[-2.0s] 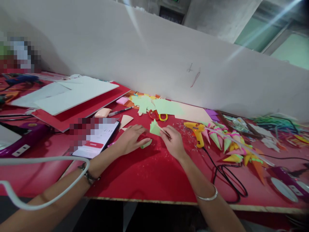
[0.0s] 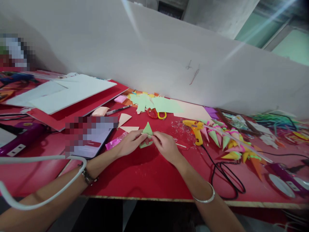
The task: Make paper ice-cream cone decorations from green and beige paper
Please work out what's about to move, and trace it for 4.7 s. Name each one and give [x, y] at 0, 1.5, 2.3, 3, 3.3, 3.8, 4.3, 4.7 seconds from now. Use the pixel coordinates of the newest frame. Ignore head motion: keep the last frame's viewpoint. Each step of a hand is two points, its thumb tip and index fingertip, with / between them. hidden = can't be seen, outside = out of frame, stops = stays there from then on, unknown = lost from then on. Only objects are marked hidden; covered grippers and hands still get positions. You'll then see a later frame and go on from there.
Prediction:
green paper triangle stack: [147, 130] [147, 132] [145, 134] [144, 136] [143, 134] [144, 135] [148, 146] [146, 143]
thin wooden stick: [167, 141] [166, 143] [165, 144] [167, 144] [171, 139] [170, 141] [166, 147] [165, 146]
left hand: [148, 133]/[148, 142] [149, 138]/[145, 144] [148, 138]/[141, 145] [149, 141]/[142, 148] [148, 135]/[143, 148] [147, 134]/[144, 149] [150, 148]/[145, 149] [152, 144]/[140, 154]
right hand: [153, 137]/[152, 140] [152, 139]/[153, 145] [150, 142]/[151, 146] [150, 143]/[148, 145] [151, 141]/[150, 138] [151, 142]/[151, 143] [153, 146]/[155, 154] [152, 145]/[150, 148]

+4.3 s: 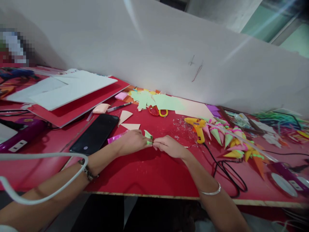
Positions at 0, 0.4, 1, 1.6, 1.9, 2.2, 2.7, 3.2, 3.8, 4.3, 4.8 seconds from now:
green paper triangle stack: [149, 143] [147, 140] [148, 138] [149, 138] [150, 137] [152, 144] [151, 140] [150, 142] [152, 145] [146, 129] [148, 126]
thin wooden stick: [168, 145] [166, 143] [169, 143] [170, 141] [171, 142] [171, 145] [170, 142] [170, 144] [171, 146] [171, 138] [174, 138]
left hand: [152, 145]/[147, 146] [153, 141]/[141, 151] [152, 140]/[144, 145] [151, 136]/[147, 146] [152, 139]/[148, 145] [149, 143]/[148, 144] [152, 141]/[145, 142] [150, 143]/[145, 143] [151, 146]/[146, 144] [147, 131]/[145, 128] [147, 126]/[149, 129]
right hand: [154, 144]/[156, 151] [154, 142]/[152, 146] [153, 142]/[153, 146] [153, 141]/[150, 141] [154, 141]/[151, 144] [155, 144]/[156, 151] [154, 142]/[152, 143] [154, 143]/[154, 148] [156, 146]/[157, 154] [162, 134]/[159, 137] [163, 130]/[160, 129]

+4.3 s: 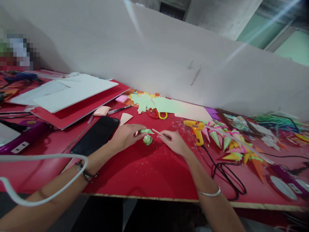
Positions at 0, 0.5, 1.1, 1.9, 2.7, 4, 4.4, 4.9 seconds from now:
green paper triangle stack: [146, 131] [148, 128] [152, 131] [152, 129] [150, 129] [153, 133] [153, 129] [155, 131]
left hand: [147, 134]/[145, 130] [146, 128]/[148, 132] [150, 135]/[154, 130] [148, 131]/[152, 129] [149, 131]/[153, 126] [151, 137]/[156, 134] [145, 131]/[151, 126] [144, 132]/[147, 129]
right hand: [161, 137]/[159, 139] [162, 133]/[160, 131] [153, 138]/[149, 137] [156, 136]/[153, 136] [159, 135]/[155, 135] [161, 132]/[158, 132] [161, 132]/[159, 132] [163, 132]/[161, 133]

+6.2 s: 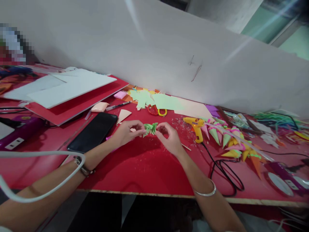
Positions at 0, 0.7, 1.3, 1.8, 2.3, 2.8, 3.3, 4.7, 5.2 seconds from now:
curled green paper pieces: [147, 130] [149, 137] [146, 130] [144, 135] [153, 130] [156, 130] [157, 130] [146, 119] [146, 119]
green paper triangle stack: [154, 129] [153, 128] [154, 129] [154, 127] [156, 127] [163, 125] [163, 127] [158, 132] [158, 132]
yellow hot glue gun: [196, 125] [196, 125] [196, 125] [196, 125] [196, 125] [196, 125] [196, 125] [195, 123] [177, 118]
left hand: [147, 132]/[144, 133] [146, 133]/[142, 137] [140, 121]/[139, 125] [143, 124]/[142, 128] [142, 122]/[141, 126] [151, 130]/[150, 127] [152, 128]/[150, 127] [142, 121]/[140, 121] [143, 122]/[141, 122]
right hand: [157, 132]/[157, 130] [157, 132]/[156, 129] [159, 133]/[156, 131] [154, 135]/[149, 133] [162, 129]/[159, 128] [168, 125]/[166, 125] [167, 130]/[165, 130] [193, 130]/[197, 128] [168, 124]/[173, 126]

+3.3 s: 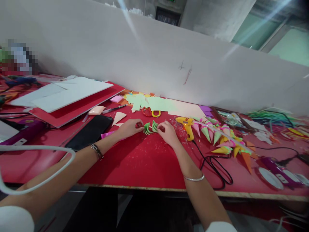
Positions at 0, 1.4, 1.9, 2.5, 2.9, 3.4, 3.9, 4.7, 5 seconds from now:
curled green paper pieces: [148, 129] [138, 120] [139, 120] [141, 123] [141, 123] [141, 122] [140, 121] [138, 119] [137, 119]
green paper triangle stack: [155, 127] [149, 131] stops
yellow hot glue gun: [187, 124] [187, 123] [166, 117] [163, 120] stops
left hand: [144, 128]/[143, 127] [135, 122]/[133, 121] [136, 122]/[133, 123] [137, 125]/[134, 126] [137, 125]/[135, 126] [136, 125]/[135, 125] [136, 124]/[134, 124] stops
right hand: [159, 129]/[157, 129] [185, 129]/[189, 127] [158, 123]/[163, 125] [159, 125]/[161, 126] [160, 126]/[162, 127] [161, 127]/[162, 127] [161, 127]/[162, 128] [162, 127]/[162, 127] [162, 127]/[162, 125]

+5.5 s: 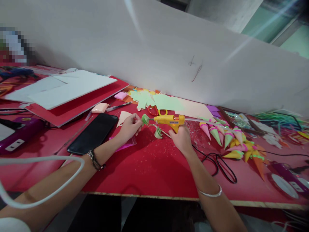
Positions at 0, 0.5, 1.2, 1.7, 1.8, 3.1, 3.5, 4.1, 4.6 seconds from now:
green paper triangle stack: [158, 133] [158, 133] [158, 133] [158, 133] [158, 133] [170, 128] [160, 133] [156, 156] [150, 153]
yellow hot glue gun: [171, 121] [172, 121] [187, 117] [214, 116] [214, 126] [209, 130] stops
right hand: [172, 129]/[171, 128] [173, 129]/[173, 128] [179, 123]/[181, 124] [207, 122]/[208, 123] [209, 130]/[209, 128] [174, 132]/[177, 135] [167, 135]/[166, 137] [160, 145]/[158, 141] [156, 156]/[150, 153]

